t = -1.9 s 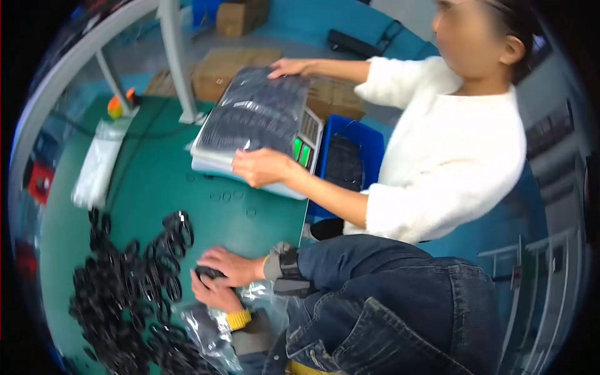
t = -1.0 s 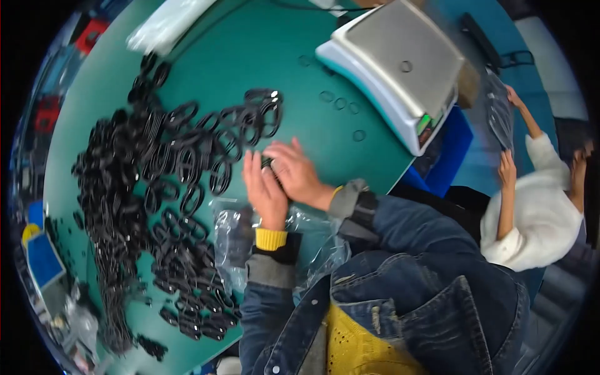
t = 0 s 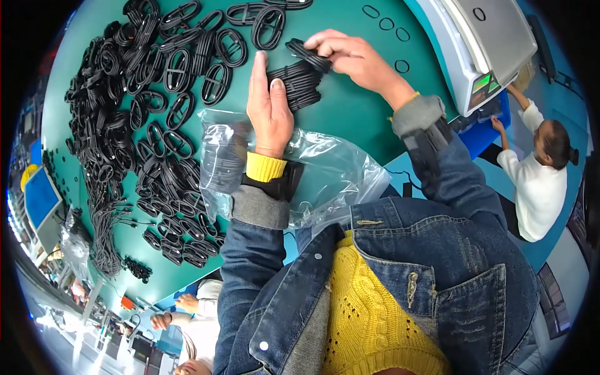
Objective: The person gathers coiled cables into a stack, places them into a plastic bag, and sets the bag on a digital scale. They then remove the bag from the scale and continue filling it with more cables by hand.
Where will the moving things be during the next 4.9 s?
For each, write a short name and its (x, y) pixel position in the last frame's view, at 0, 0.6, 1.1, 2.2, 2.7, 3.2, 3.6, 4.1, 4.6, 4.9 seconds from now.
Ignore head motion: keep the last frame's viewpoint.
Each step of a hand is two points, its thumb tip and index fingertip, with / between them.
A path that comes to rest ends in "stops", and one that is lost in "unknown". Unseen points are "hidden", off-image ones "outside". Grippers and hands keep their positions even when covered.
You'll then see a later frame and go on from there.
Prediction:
clear plastic bag: (295, 171) (295, 171) (295, 171) (295, 171) (295, 171) (295, 168) (294, 190) (286, 194) (279, 201) (279, 200)
stack of coiled black cables: (295, 84) (297, 85) (298, 90) (293, 92) (343, 65) (457, 84) (438, 109) (366, 227) (294, 197) (273, 184)
left hand: (276, 80)/(264, 53) (275, 79)/(265, 55) (275, 74)/(266, 54) (266, 78)/(265, 62) (338, 153)/(311, 133) (342, 190)/(333, 186) (321, 195)/(320, 189) (321, 191)/(315, 187) (374, 188)/(376, 185) (383, 191)/(381, 190)
right hand: (331, 61)/(319, 58) (305, 59)/(286, 44) (301, 62)/(286, 48) (300, 106)/(287, 61) (335, 79)/(346, 41) (450, 82)/(438, 36) (433, 115)/(425, 83) (384, 223)/(349, 177) (302, 178)/(275, 156) (278, 167)/(251, 141)

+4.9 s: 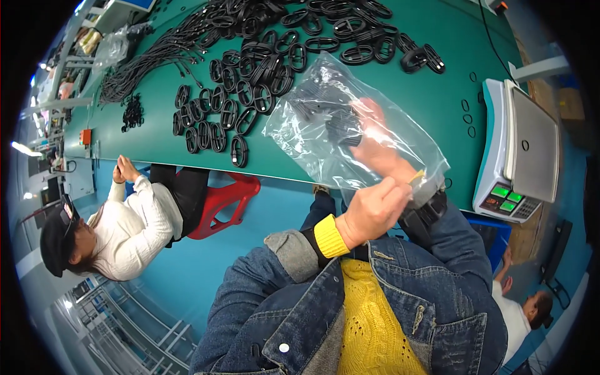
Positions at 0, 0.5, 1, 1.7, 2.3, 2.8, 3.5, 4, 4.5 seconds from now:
clear plastic bag: (349, 129) (339, 127) (345, 135) (345, 130) (341, 129) (335, 127) stops
stack of coiled black cables: (343, 127) (300, 135) (296, 130) (287, 125) (281, 121) (281, 121) (281, 121) (281, 121) (277, 113)
left hand: (405, 195)/(409, 188) (405, 179)/(404, 174) (340, 201)/(321, 191) (359, 195)/(362, 204) (357, 199)/(359, 209) (360, 204)/(361, 213) (359, 204)/(360, 215) (356, 208)/(360, 215) (272, 125)/(254, 106)
right hand: (344, 130)/(351, 97) (298, 155)/(296, 123) (299, 154)/(310, 109) (296, 146)/(303, 111) (313, 122)/(310, 94) (307, 106)/(316, 83) (298, 137)/(301, 132) (310, 115)/(310, 108) (307, 143)/(299, 137)

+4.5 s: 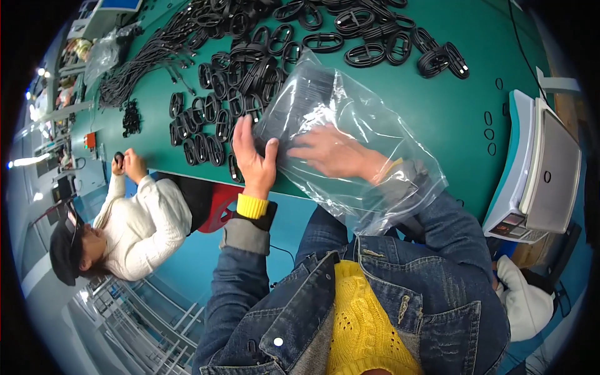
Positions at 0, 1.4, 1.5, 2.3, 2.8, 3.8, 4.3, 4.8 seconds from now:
stack of coiled black cables: hidden (430, 82) (428, 85) (399, 103) (401, 109) (403, 110) stops
left hand: (270, 142)/(249, 122) (356, 125)/(359, 90) (365, 118)/(367, 81) (398, 86)/(394, 86) (395, 82)/(395, 74) (396, 91)/(396, 89) (402, 85)/(398, 73) (398, 92)/(397, 83)
right hand: (309, 160)/(300, 154) (420, 91)/(435, 80) (418, 98)/(430, 84) (475, 76)/(474, 58) (417, 120)/(418, 106) (424, 104)/(416, 90) (416, 98)/(414, 88) (381, 63)/(376, 51)

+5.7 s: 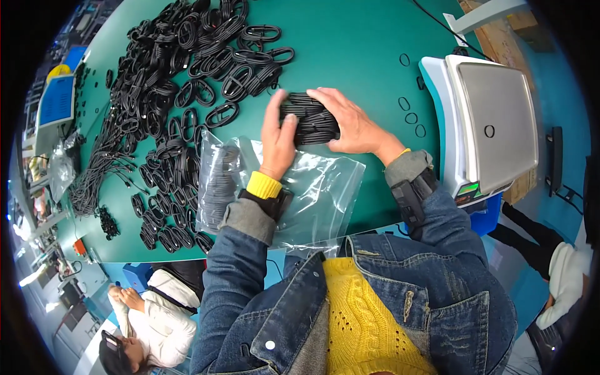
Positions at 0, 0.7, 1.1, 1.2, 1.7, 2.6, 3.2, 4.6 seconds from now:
clear plastic bag: (281, 192) (281, 192) (281, 192) (281, 192) (281, 192) (272, 193) (278, 207) (276, 184)
stack of coiled black cables: (308, 118) (305, 115) (311, 113) (311, 111) (316, 116) (379, 215) (343, 212) (253, 162)
left hand: (294, 112)/(289, 89) (286, 107)/(285, 85) (303, 108)/(303, 87) (305, 107)/(305, 87) (311, 104)/(303, 86) (330, 208)/(321, 202) (331, 223)/(331, 219) (349, 245)/(342, 244)
right hand: (326, 142)/(312, 90) (305, 133)/(322, 81) (310, 113)/(317, 82) (306, 119)/(318, 82) (316, 132)/(310, 88) (381, 240)/(372, 192) (351, 226)/(340, 195) (261, 179)/(255, 129)

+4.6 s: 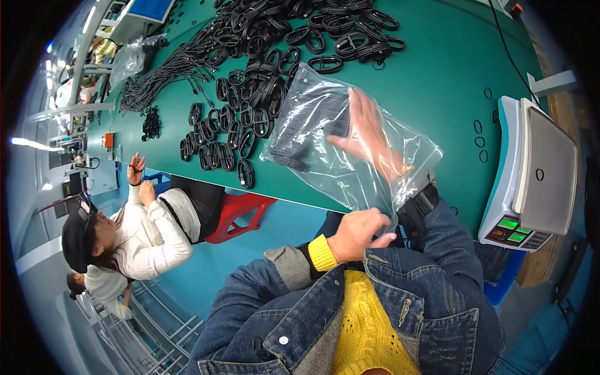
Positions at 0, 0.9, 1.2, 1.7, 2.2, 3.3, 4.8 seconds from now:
stack of coiled black cables: (335, 117) (338, 115) (338, 116) (338, 112) (337, 113) (344, 101) hidden
left hand: (390, 229)/(385, 225) (309, 102)/(310, 75) (309, 101)/(316, 74) (308, 99)/(318, 83) (317, 85)/(317, 82) (333, 122)/(320, 83) (356, 111)/(357, 80)
right hand: (333, 137)/(351, 89) (338, 147)/(362, 100) (340, 148)/(363, 100) (339, 152)/(361, 103) (342, 150)/(365, 112) (342, 143)/(361, 107) (351, 137)/(350, 125)

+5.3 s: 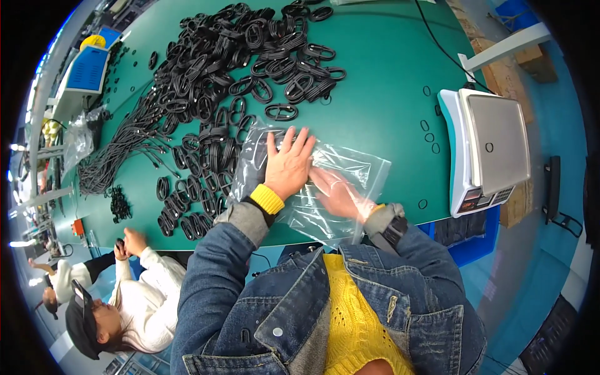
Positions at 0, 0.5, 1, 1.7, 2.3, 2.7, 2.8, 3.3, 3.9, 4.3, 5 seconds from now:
clear plastic bag: (309, 183) (292, 183) stops
stack of coiled black cables: hidden (317, 90) (344, 84) (321, 133) (322, 134) (326, 138) (324, 137) (327, 130) (331, 135) (329, 135) (330, 130)
left hand: (309, 158)/(311, 137) (292, 167)/(296, 146) (320, 130)/(312, 115) (313, 128)/(310, 123) (308, 129)/(299, 119) (310, 131)/(309, 123) (307, 131)/(304, 122) (305, 127)/(297, 117) (316, 129)/(312, 119) (315, 129)/(314, 122) (316, 127)/(311, 115)
right hand: (321, 191)/(312, 175) (325, 102)/(324, 91) (351, 100)/(346, 80) (328, 135)/(324, 124) (335, 129)/(332, 119) (296, 81)/(295, 72) (298, 82)/(298, 73) (339, 142)/(331, 118) (325, 130)/(312, 111) (311, 104)/(310, 93) (342, 122)/(326, 113)

